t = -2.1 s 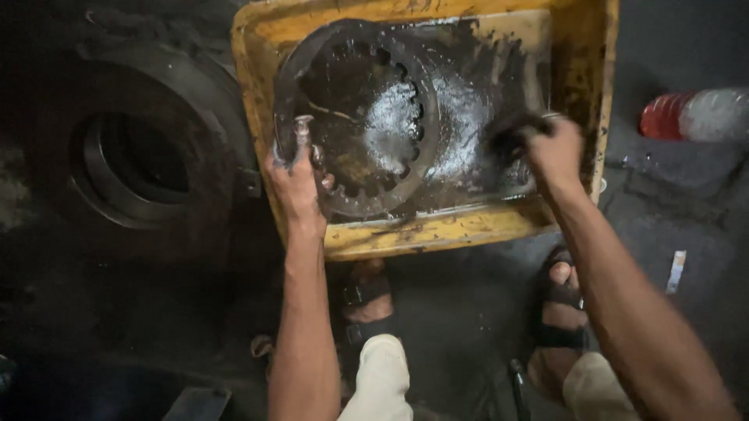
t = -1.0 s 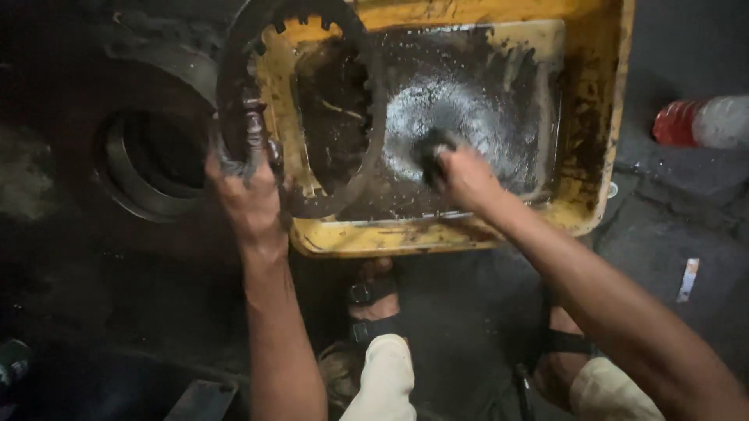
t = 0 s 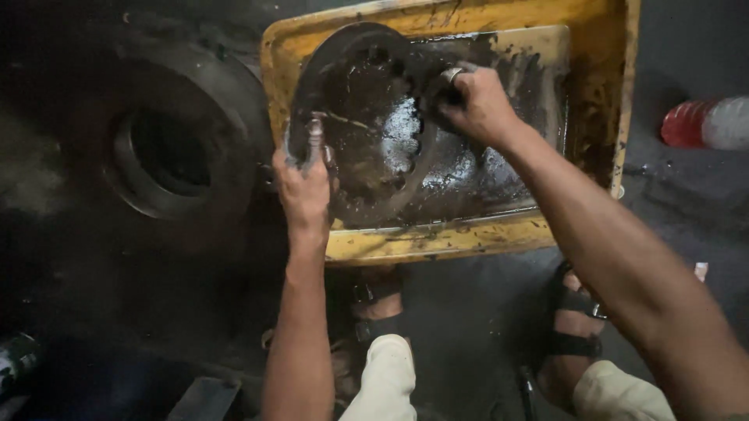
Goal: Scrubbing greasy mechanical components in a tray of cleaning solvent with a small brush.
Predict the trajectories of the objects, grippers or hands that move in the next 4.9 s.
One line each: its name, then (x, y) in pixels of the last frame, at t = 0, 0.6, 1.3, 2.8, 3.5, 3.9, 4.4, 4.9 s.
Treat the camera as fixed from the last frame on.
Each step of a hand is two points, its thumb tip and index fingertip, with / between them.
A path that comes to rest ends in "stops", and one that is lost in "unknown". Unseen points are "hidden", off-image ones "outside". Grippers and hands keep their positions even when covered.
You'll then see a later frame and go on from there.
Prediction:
thin metal ring with inner teeth: (360, 124) (366, 127) (363, 137) (362, 140) (333, 113) (334, 112) (341, 113) (341, 113)
small black scrubber: (445, 94) (457, 109) (405, 222) (508, 154) (489, 165) (510, 167) (519, 174) (523, 169)
left hand: (316, 130)/(323, 135) (320, 140)/(315, 137) (312, 140)/(317, 139) (309, 148)/(317, 145) (307, 146)/(300, 126) (320, 141)/(309, 115) (326, 145)/(302, 105) (326, 138)/(308, 98)
right hand: (442, 99)/(435, 87) (446, 125)/(446, 113) (403, 226)/(400, 213) (522, 119)/(517, 141) (501, 116)/(491, 151) (505, 128)/(510, 155) (510, 157)/(525, 160) (532, 132)/(512, 143)

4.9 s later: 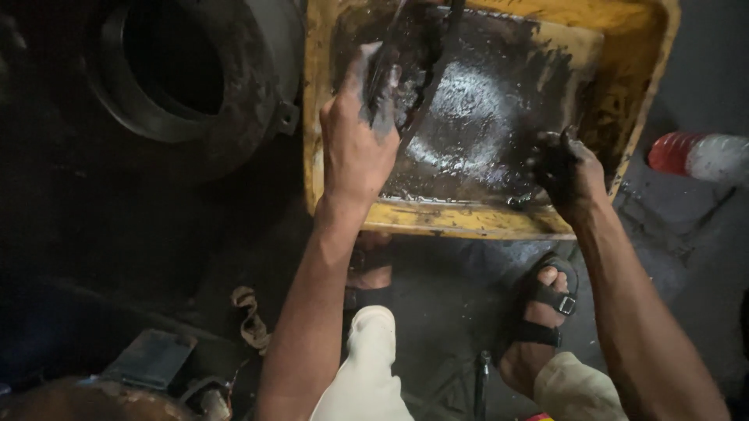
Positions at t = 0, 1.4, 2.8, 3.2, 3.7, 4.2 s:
thin metal ring with inner teeth: (412, 64) (431, 56) (414, 71) (404, 73) (403, 89) (430, 75)
small black scrubber: (550, 166) (462, 4) (445, 167) (467, 106) (391, 159) (398, 156)
left hand: (388, 89)/(382, 40) (395, 65)/(388, 26) (368, 74)/(352, 45) (347, 79)/(350, 74) (340, 87)/(338, 92) (326, 80)/(375, 48)
right hand: (568, 131)/(545, 138) (432, 15)/outside (440, 177)/(438, 161) (468, 116)/(461, 100) (387, 183)/(385, 149) (400, 176)/(381, 147)

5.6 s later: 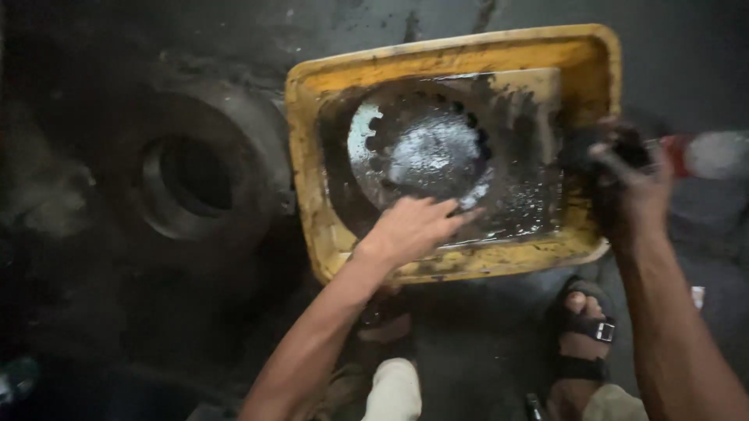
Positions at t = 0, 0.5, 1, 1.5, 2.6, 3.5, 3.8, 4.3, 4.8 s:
thin metal ring with inner teeth: (421, 149) (411, 159) (408, 159) (396, 163) (411, 181) (415, 159) (411, 162) (424, 166) (421, 187)
small black scrubber: (620, 152) (515, 106) (368, 107) (403, 87) (524, 215) (585, 161) (587, 171) (573, 164) (493, 139)
left hand: (439, 227)/(482, 204) (376, 187)/(342, 145) (373, 196)/(337, 156) (367, 195)/(329, 154) (391, 144)/(405, 106) (452, 113)/(473, 108) (452, 111)/(461, 102) (421, 140)/(413, 136) (405, 156)/(405, 143)
right hand: (606, 149)/(614, 123) (494, 107)/(497, 95) (369, 130)/(364, 118) (398, 98)/(390, 97) (509, 215)/(510, 203) (601, 165)/(607, 156) (605, 175)/(609, 167) (588, 159)/(589, 143) (483, 152)/(478, 117)

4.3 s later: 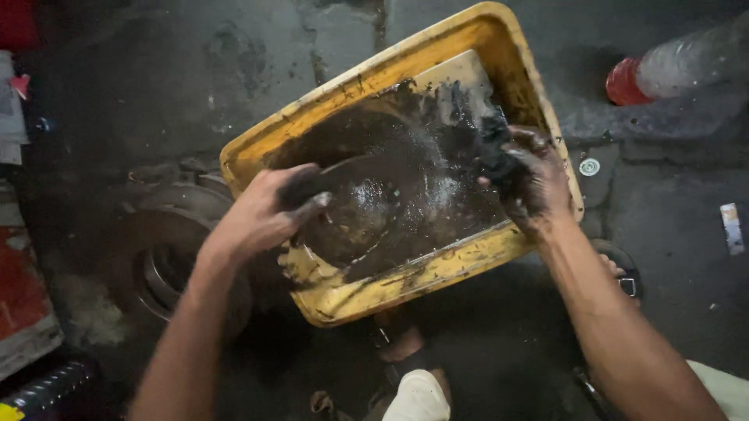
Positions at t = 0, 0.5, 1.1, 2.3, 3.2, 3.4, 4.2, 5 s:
thin metal ring with inner teeth: (349, 219) (357, 235) (367, 232) (350, 234) outside outside (229, 384) (229, 384)
small black scrubber: (501, 158) (395, 175) (434, 196) (360, 286) (470, 186) (465, 178) (497, 173) (518, 166)
thick metal pressure plate with lugs: (170, 269) (170, 269) (170, 269) (170, 269) (170, 269) (170, 269) (170, 269) (153, 273)
left hand: (328, 202)/(325, 196) (323, 220)/(322, 204) (332, 220)/(330, 208) (264, 254)/(280, 245) outside outside (151, 414)/(170, 407) (91, 367)/(112, 350)
right hand: (512, 149)/(511, 131) (392, 190)/(370, 162) (430, 196)/(423, 182) (366, 290)/(370, 268) (459, 150)/(454, 185) (451, 133)/(451, 176) (481, 135)/(487, 170) (487, 137)/(491, 147)

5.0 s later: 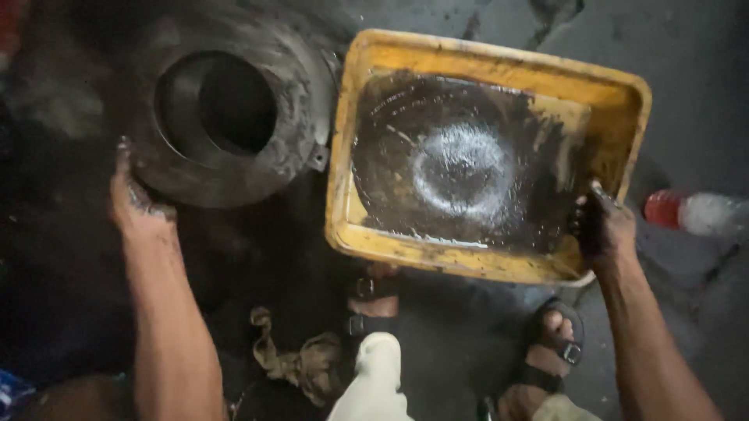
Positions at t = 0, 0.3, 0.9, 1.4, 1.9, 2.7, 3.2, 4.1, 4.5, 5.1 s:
small black scrubber: (591, 222) (576, 231) (519, 213) (549, 226) (549, 226) (549, 226) (555, 220) (531, 242) (504, 241) (465, 243)
thick metal pressure plate with lugs: (218, 108) (221, 85) (230, 58) (281, 81) (289, 87) (482, 168) (490, 172) (489, 160) (486, 160) (481, 158)
left hand: (122, 152)/(138, 150) (108, 97)/(82, 99) (124, 44)/outside (256, 53)/(141, 40) (288, 101)/(285, 78) (551, 143)/(549, 144) (560, 160)/(547, 156) (549, 157)/(541, 156) (553, 154)/(544, 156) (523, 147)/(515, 117)
right hand: (596, 185)/(591, 195) (585, 193)/(583, 203) (522, 200)/(523, 209) (345, 87)/(328, 79) (333, 81)/(315, 117) (569, 158)/(508, 189) (574, 237)/(565, 234) (536, 267)/(530, 256) (505, 260)/(491, 249) (464, 261)/(456, 250)

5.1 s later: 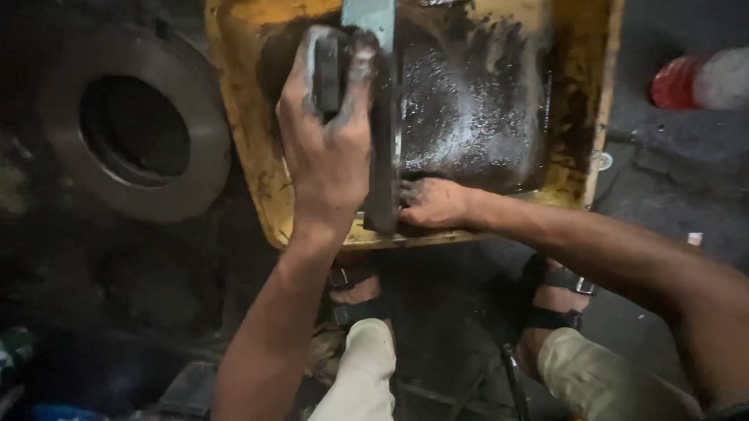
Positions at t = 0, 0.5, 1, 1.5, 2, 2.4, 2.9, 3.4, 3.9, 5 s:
small black scrubber: (407, 196) (319, 210) (394, 182) (471, 153) (549, 124) (580, 99) (643, 24) (612, 67) outside (577, 106)
thick metal pressure plate with lugs: (374, 99) (371, 107) (369, 114) (362, 107) (412, 115) (405, 79) (433, 25) (487, 45) (490, 79) (499, 143)
left hand: (362, 89)/(336, 50) (335, 38)/(336, 15) (275, 58)/(272, 37) (253, 57)/(278, 44) (381, 92)/(367, 66) (444, 109)/(390, 37) outside (490, 81)/outside (504, 141)/(491, 38) (491, 258)/(486, 188)
right hand: (408, 219)/(399, 208) (319, 224)/(306, 213) (352, 231)/(348, 213) (429, 210)/(412, 205) (567, 160)/(565, 148) (576, 117)/(581, 80) (690, 6)/outside (678, 32)/outside outside (556, 152)/(554, 104)

